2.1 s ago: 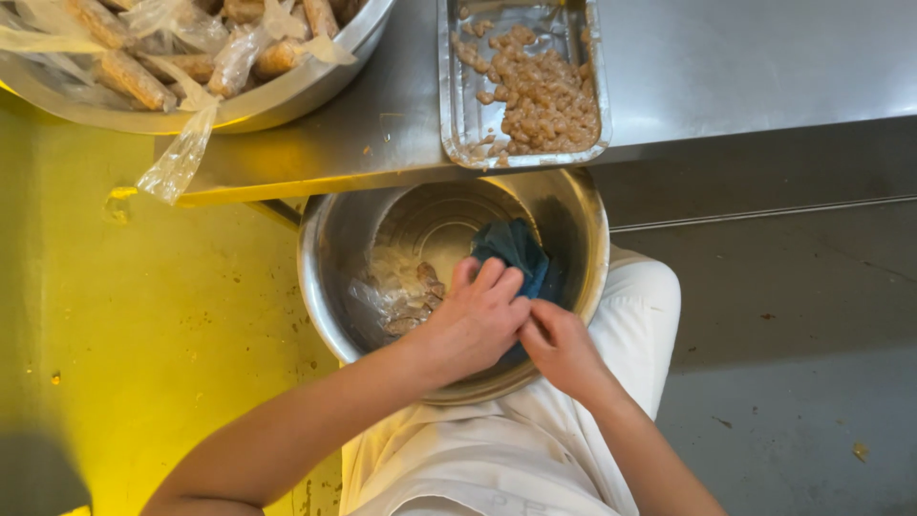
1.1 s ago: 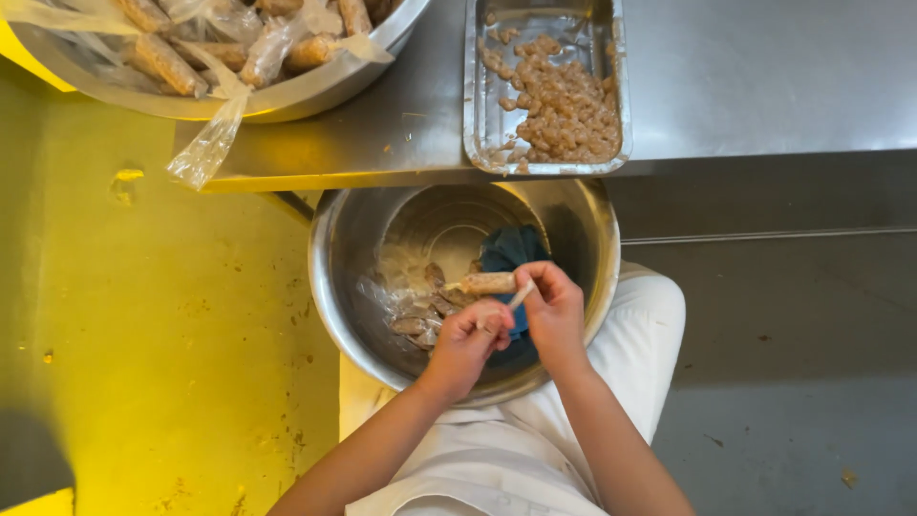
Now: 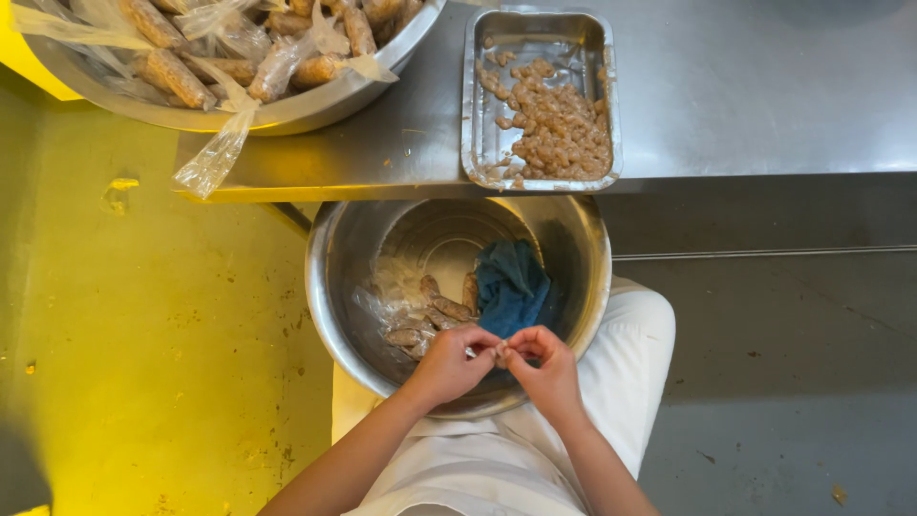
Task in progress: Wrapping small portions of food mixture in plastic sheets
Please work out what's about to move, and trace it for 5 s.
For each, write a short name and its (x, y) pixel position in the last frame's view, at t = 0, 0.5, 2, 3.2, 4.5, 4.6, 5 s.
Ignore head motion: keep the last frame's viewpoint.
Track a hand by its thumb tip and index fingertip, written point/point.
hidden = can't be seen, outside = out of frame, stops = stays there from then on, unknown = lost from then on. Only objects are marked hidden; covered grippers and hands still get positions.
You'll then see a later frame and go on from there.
plastic-wrapped food roll: (502, 354) (537, 359) hidden hidden hidden hidden hidden
plastic-wrapped food roll: hidden hidden hidden (490, 331) (498, 297) (489, 285) (465, 354)
left hand: (496, 353)/(501, 345) (531, 300)/(531, 296) (433, 259)/(442, 230) (481, 317)/(498, 292) (508, 307)/(517, 325) (497, 305)/(509, 323) (496, 308)/(501, 306)
right hand: (503, 352)/(509, 341) (545, 330)/(532, 332) (431, 312)/(438, 301) (486, 319)/(470, 324) (508, 293)/(504, 293) (523, 272)/(515, 273) (489, 338)/(487, 336)

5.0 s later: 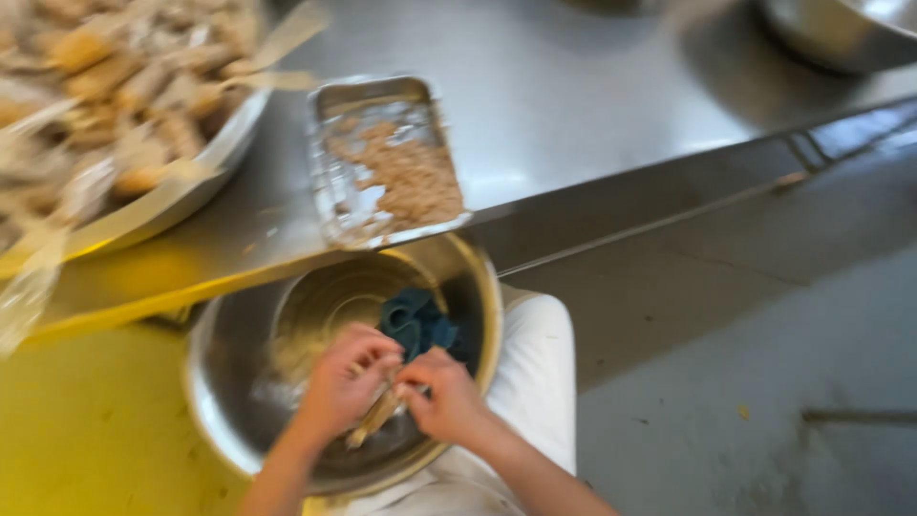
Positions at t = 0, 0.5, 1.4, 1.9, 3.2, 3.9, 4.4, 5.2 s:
blue cloth: (418, 322) (418, 322) (418, 322) (418, 322) (412, 325) (409, 340) (389, 321) (396, 323)
plastic-wrapped food roll: (377, 414) (387, 394) (403, 342) (420, 359) (455, 366) (425, 364) (424, 339) hidden
left hand: (395, 358)/(399, 354) (263, 270)/(256, 244) (388, 330)/(398, 326) (409, 368)/(414, 354) (400, 355)/(398, 345) (418, 343)/(413, 341) (439, 354)/(415, 301) (344, 410)/(352, 375)
right hand: (398, 389)/(395, 388) (400, 374)/(399, 377) (426, 326)/(421, 327) (425, 356)/(423, 349) (455, 337)/(445, 336) (419, 349)/(414, 360) (446, 318)/(438, 309) (369, 381)/(368, 378)

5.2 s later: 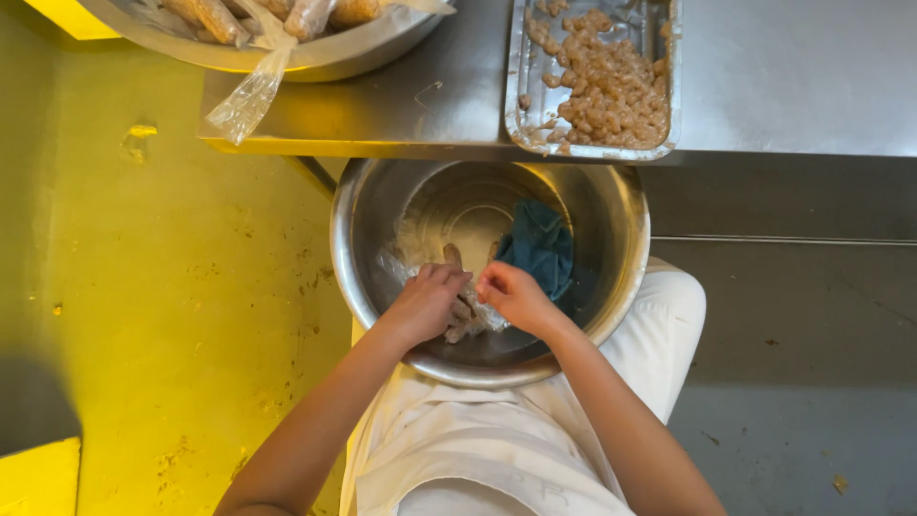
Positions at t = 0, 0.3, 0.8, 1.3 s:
plastic-wrapped food roll: hidden hidden (511, 315) (521, 334)
left hand: (450, 309)/(466, 280) (453, 272)/(460, 269) (505, 271)/(504, 274) (469, 225)/(496, 212)
right hand: (480, 291)/(481, 288) (505, 301)/(506, 280) (508, 287)/(498, 297) (528, 303)/(514, 307)

